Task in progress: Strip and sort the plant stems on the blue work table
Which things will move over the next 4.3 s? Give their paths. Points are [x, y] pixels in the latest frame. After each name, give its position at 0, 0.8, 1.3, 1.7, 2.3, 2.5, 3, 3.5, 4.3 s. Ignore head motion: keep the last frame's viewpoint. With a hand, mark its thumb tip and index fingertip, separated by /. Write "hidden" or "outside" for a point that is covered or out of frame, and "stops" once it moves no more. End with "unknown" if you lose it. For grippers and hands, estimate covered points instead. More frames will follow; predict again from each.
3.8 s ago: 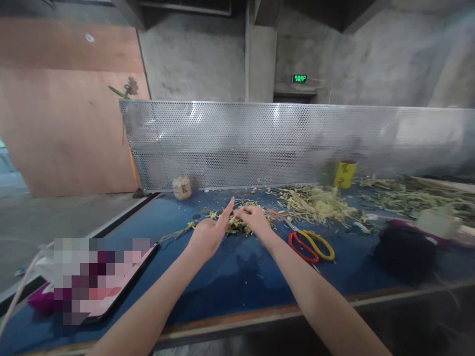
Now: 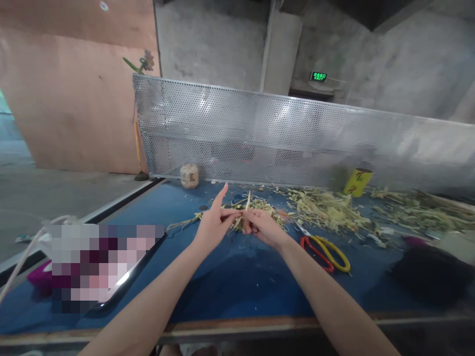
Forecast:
thin pale green plant stem: [246, 209] [247, 209] [249, 208] [249, 207] [239, 206] [237, 205] [238, 206] [236, 209] [245, 216]
left hand: [238, 216]/[227, 186] [240, 216]/[222, 190] [246, 222]/[231, 199] [248, 225]/[237, 204] [242, 214]/[226, 189] [241, 213]/[226, 188] [243, 213]/[226, 188] [241, 210]/[228, 193] [248, 219]/[242, 205]
right hand: [242, 212]/[240, 220] [241, 215]/[241, 215] [243, 215]/[243, 214] [248, 209]/[245, 213] [245, 212]/[240, 199] [244, 214]/[240, 199] [241, 218]/[239, 199] [242, 216]/[235, 205] [245, 210]/[244, 221]

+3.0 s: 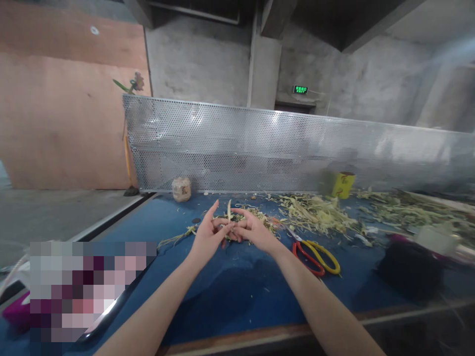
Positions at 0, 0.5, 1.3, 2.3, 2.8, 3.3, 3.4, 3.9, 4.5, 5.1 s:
thin pale green plant stem: [229, 218] [227, 221] [236, 227] [235, 226] [237, 220] [239, 218] [240, 218] [238, 219] [238, 219] [230, 224]
left hand: [234, 224]/[218, 201] [232, 221]/[219, 205] [239, 230]/[233, 216] [233, 224]/[210, 202] [233, 226]/[203, 204] [233, 232]/[220, 203] [236, 233]/[221, 205] [230, 223]/[215, 207] [238, 229]/[222, 203] [231, 230]/[217, 214]
right hand: [233, 229]/[230, 211] [233, 227]/[227, 217] [236, 221]/[236, 232] [230, 229]/[231, 233] [232, 225]/[231, 226] [233, 223]/[235, 225] [234, 222]/[236, 226] [234, 222]/[235, 215] [236, 223]/[238, 213] [232, 238]/[231, 230]

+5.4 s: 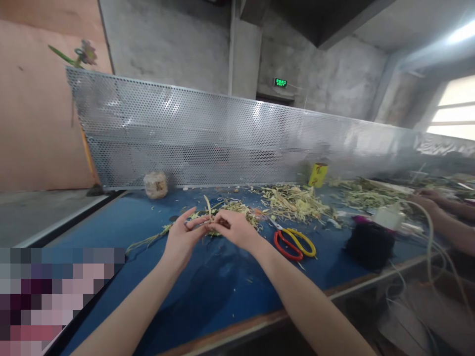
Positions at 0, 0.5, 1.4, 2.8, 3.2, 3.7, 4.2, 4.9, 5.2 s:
thin pale green plant stem: [211, 216] [210, 216] [205, 214] [203, 231] [209, 225] [207, 218] stops
right hand: [211, 226]/[215, 227] [214, 220]/[218, 226] [212, 223]/[214, 225] [213, 225]/[206, 226] [212, 226]/[213, 222] [215, 223]/[206, 223] [218, 227]/[206, 219] [220, 225]/[206, 222] [211, 222]/[210, 214]

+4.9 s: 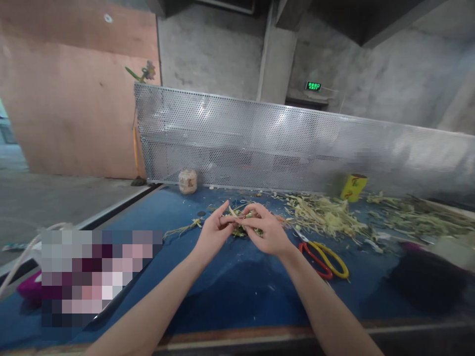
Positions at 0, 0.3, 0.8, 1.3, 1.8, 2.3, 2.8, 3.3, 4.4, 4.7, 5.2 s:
left hand: [240, 223]/[228, 201] [238, 225]/[226, 198] [237, 226]/[228, 197] [238, 225]/[226, 195] [240, 223]/[211, 192] [239, 224]/[217, 191] [239, 223]/[224, 193] [237, 221]/[223, 194] [238, 218]/[221, 195] [239, 219]/[222, 194] [234, 218]/[217, 194]
right hand: [247, 225]/[234, 219] [239, 220]/[237, 213] [241, 218]/[238, 219] [241, 217]/[238, 218] [242, 217]/[235, 217] [244, 215]/[245, 224] [242, 217]/[242, 224] [245, 217]/[246, 225] [244, 215]/[236, 213] [243, 215]/[238, 214] [244, 216]/[240, 209]

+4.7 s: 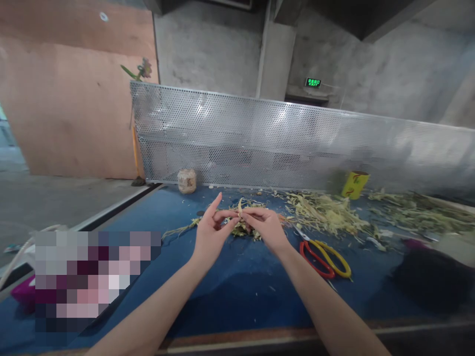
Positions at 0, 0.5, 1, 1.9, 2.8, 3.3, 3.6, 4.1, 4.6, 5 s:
thin pale green plant stem: [240, 212] [237, 212] [239, 223] [245, 219] [240, 222] [237, 226] [241, 219] [242, 215] [242, 217] [238, 211]
left hand: [238, 218]/[220, 193] [233, 217]/[216, 193] [235, 219]/[221, 193] [238, 223]/[225, 194] [235, 224]/[229, 198] [235, 220]/[228, 201] [237, 215]/[223, 197] [242, 217]/[225, 201] [242, 217]/[232, 202] [239, 219]/[225, 203]
right hand: [242, 215]/[238, 213] [243, 215]/[239, 208] [239, 219]/[234, 224] [239, 221]/[239, 221] [241, 218]/[242, 222] [236, 230]/[240, 234] [240, 216]/[243, 229] [242, 214]/[233, 209] [244, 211]/[242, 221] [242, 211]/[243, 219]

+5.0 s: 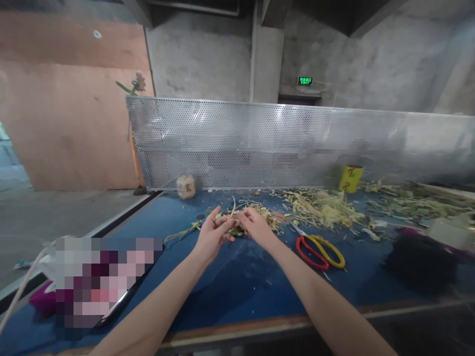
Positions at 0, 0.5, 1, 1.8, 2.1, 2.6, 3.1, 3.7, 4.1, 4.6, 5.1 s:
thin pale green plant stem: [233, 213] [234, 215] [234, 213] [235, 221] [237, 217] [242, 217] [243, 214] [237, 226] [236, 230] [233, 224] [238, 218]
left hand: [234, 219]/[222, 205] [235, 218]/[223, 205] [229, 214]/[215, 203] [230, 217]/[206, 197] [232, 226]/[220, 197] [237, 231]/[227, 198] [236, 227]/[225, 201] [234, 222]/[218, 196] [232, 219]/[215, 198] [228, 214]/[218, 202] [229, 215]/[218, 200]
right hand: [236, 212]/[239, 219] [235, 217]/[240, 228] [236, 218]/[240, 226] [231, 223]/[236, 228] [234, 220]/[237, 220] [237, 217]/[241, 221] [238, 220]/[241, 219] [241, 208]/[236, 224] [232, 226]/[238, 230] [233, 224]/[236, 228] [235, 220]/[236, 225]

